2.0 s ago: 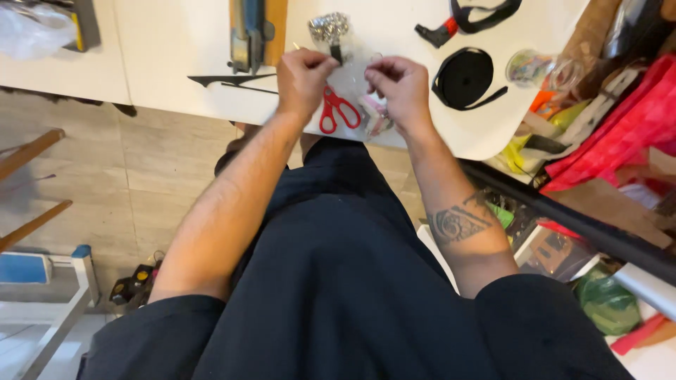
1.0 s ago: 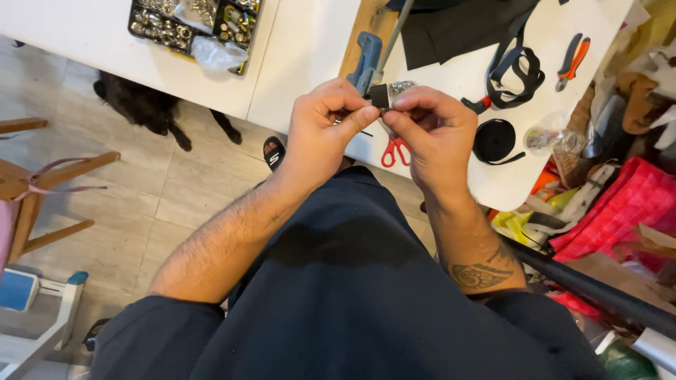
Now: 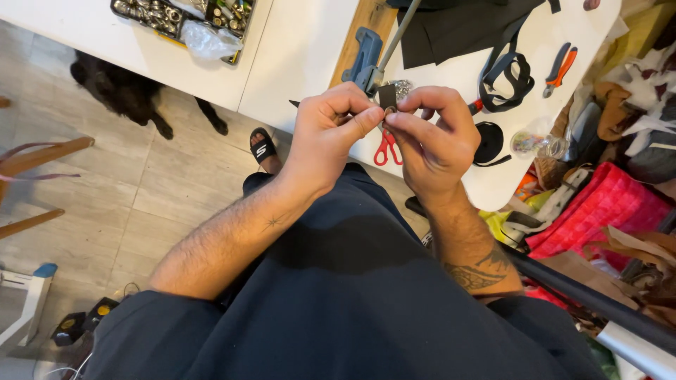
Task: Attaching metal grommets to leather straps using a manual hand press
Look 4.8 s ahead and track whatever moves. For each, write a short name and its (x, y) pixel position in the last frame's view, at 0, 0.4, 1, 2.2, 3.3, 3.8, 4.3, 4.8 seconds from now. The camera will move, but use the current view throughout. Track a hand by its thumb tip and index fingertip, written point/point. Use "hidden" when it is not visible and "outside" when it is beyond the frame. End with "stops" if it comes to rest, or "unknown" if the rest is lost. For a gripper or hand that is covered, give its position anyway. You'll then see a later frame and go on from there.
short black strap tab with metal fitting: (387, 96) (393, 89) (392, 80) (393, 73) (399, 80) (408, 72) (401, 69) (383, 73)
left hand: (381, 107)/(381, 116) (387, 99)/(389, 105) (385, 98)/(388, 96) (380, 81)/(376, 90) (378, 93)/(382, 96) (389, 88)/(386, 93) (386, 80)/(388, 79) (362, 80)/(367, 85)
right hand: (384, 114)/(388, 117) (389, 108)/(393, 109) (389, 98)/(390, 99) (394, 89)/(401, 79) (394, 93)/(402, 94) (406, 88)/(404, 91) (401, 82)/(398, 87) (381, 85)/(376, 89)

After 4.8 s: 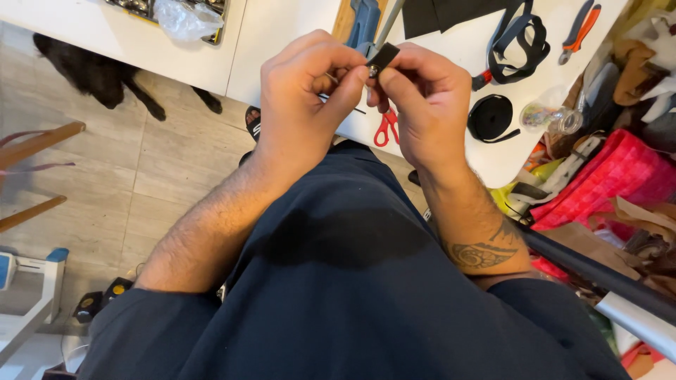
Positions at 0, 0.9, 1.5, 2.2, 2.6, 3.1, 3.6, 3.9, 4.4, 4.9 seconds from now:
short black strap tab with metal fitting: (382, 58) (368, 62) (377, 62) (376, 61) (369, 62) (313, 61) (219, 95) (199, 98) (182, 35) (153, 29)
left hand: (358, 68)/(364, 75) (349, 74)/(350, 82) (359, 77)/(362, 66) (352, 65)/(350, 70) (349, 66)/(351, 70) (301, 59)/(301, 57) (204, 89)/(204, 91) (196, 96)/(193, 96) (178, 38)/(177, 40) (147, 28)/(146, 30)
right hand: (381, 72)/(375, 75) (377, 55)/(378, 57) (373, 63)/(384, 55) (373, 68)/(381, 55) (366, 68)/(378, 57) (311, 64)/(323, 57) (232, 86)/(231, 83) (202, 87)/(205, 89) (233, 30)/(233, 29) (239, 17)/(240, 10)

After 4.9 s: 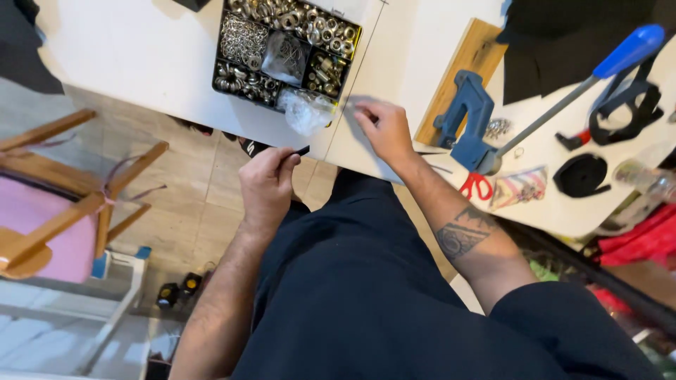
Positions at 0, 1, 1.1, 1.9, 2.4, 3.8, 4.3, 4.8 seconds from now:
short black strap tab with metal fitting: (301, 152) (284, 134) (291, 138) (305, 118) (303, 120) stops
long steel press die: hidden hidden (319, 70) (368, 62) (360, 50) stops
left hand: (297, 152)/(295, 153) (281, 133)/(275, 132) (288, 136)/(282, 136) (300, 115)/(293, 112) (285, 114)/(289, 112) (296, 118)/(286, 119) stops
right hand: (356, 112)/(355, 104) (317, 79)/(328, 82) (315, 83)/(330, 78) (366, 70)/(376, 67) (333, 85)/(323, 68) (333, 69)/(333, 63) (344, 74)/(336, 65) (330, 64)/(324, 53)

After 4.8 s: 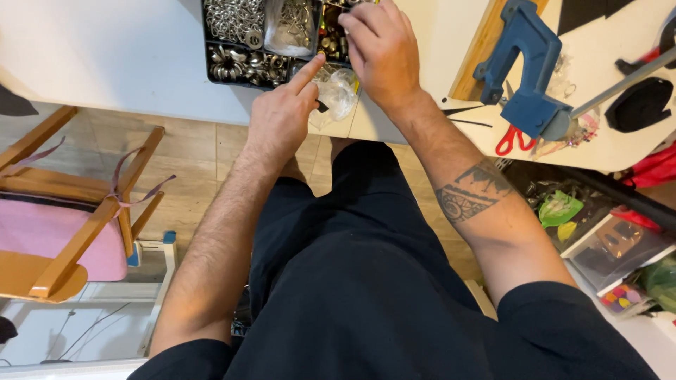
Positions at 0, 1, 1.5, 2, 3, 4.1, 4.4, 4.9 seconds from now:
short black strap tab with metal fitting: (322, 107) (323, 107) (323, 109) (323, 111) (334, 128) (332, 119) stops
wide brass press die: hidden hidden hidden (352, 20) (419, 23) hidden hidden hidden
left hand: (314, 102)/(304, 105) (315, 102)/(304, 105) (317, 102)/(304, 107) (307, 105)/(306, 109) (320, 125)/(319, 125) (313, 110)/(313, 119) (319, 110)/(316, 122) (325, 113)/(316, 121)
right hand: (350, 30)/(343, 18) (346, 28)/(347, 15) (355, 36)/(362, 26) (350, 28)/(355, 27) (425, 44)/(426, 30) (409, 14)/(416, 23) (409, 6)/(408, 22) (350, 68)/(349, 37)

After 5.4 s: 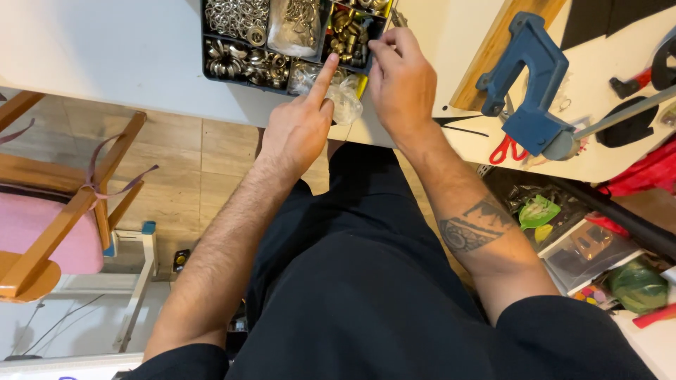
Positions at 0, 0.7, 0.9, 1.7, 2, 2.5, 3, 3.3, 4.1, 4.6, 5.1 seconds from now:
short black strap tab with metal fitting: (333, 122) (329, 121) (334, 119) (335, 120) (335, 120) (335, 122) (335, 124) (342, 126) (359, 49) (347, 89) (334, 90)
slim brass press die: hidden hidden hidden hidden hidden hidden (377, 46) (430, 70) (444, 140) (461, 136) (473, 134)
small round steel die: hidden hidden hidden hidden hidden hidden hidden hidden hidden (497, 110) (469, 83)
left hand: (327, 112)/(316, 122) (324, 111)/(312, 121) (325, 110)/(315, 118) (323, 113)/(316, 124) (325, 110)/(323, 81) (322, 114)/(316, 124) (320, 116)/(314, 127) (338, 125)/(326, 127) (350, 54)/(352, 62) (338, 90)/(335, 95) (324, 90)/(327, 90)
right hand: (378, 56)/(371, 43) (401, 15)/(414, 31) (407, 20)/(418, 34) unknown

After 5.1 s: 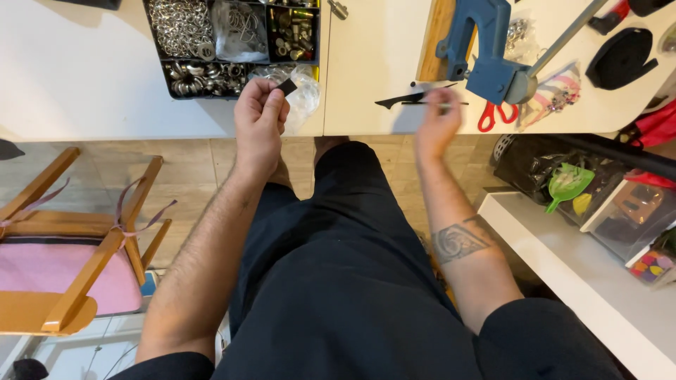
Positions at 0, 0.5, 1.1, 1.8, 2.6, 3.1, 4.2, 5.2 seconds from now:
short black strap tab with metal fitting: (285, 88) (287, 103) (308, 117) (317, 123) (319, 118) (315, 116) (322, 115) (325, 127)
small round steel die: (419, 54) (373, 29) stops
left hand: (276, 90)/(279, 89) (277, 103)/(279, 102) (300, 117)/(304, 117) (311, 122)/(311, 125) (311, 118)/(313, 119) (307, 118)/(308, 119) (316, 118)/(317, 120) (319, 129)/(317, 129)
right hand: (430, 90)/(434, 90) (388, 78)/(391, 78) (469, 75)/(465, 70) (470, 76)/(471, 65) (472, 79)/(469, 71) (469, 87)/(469, 82) (467, 83)/(466, 71) (452, 77)/(464, 65)

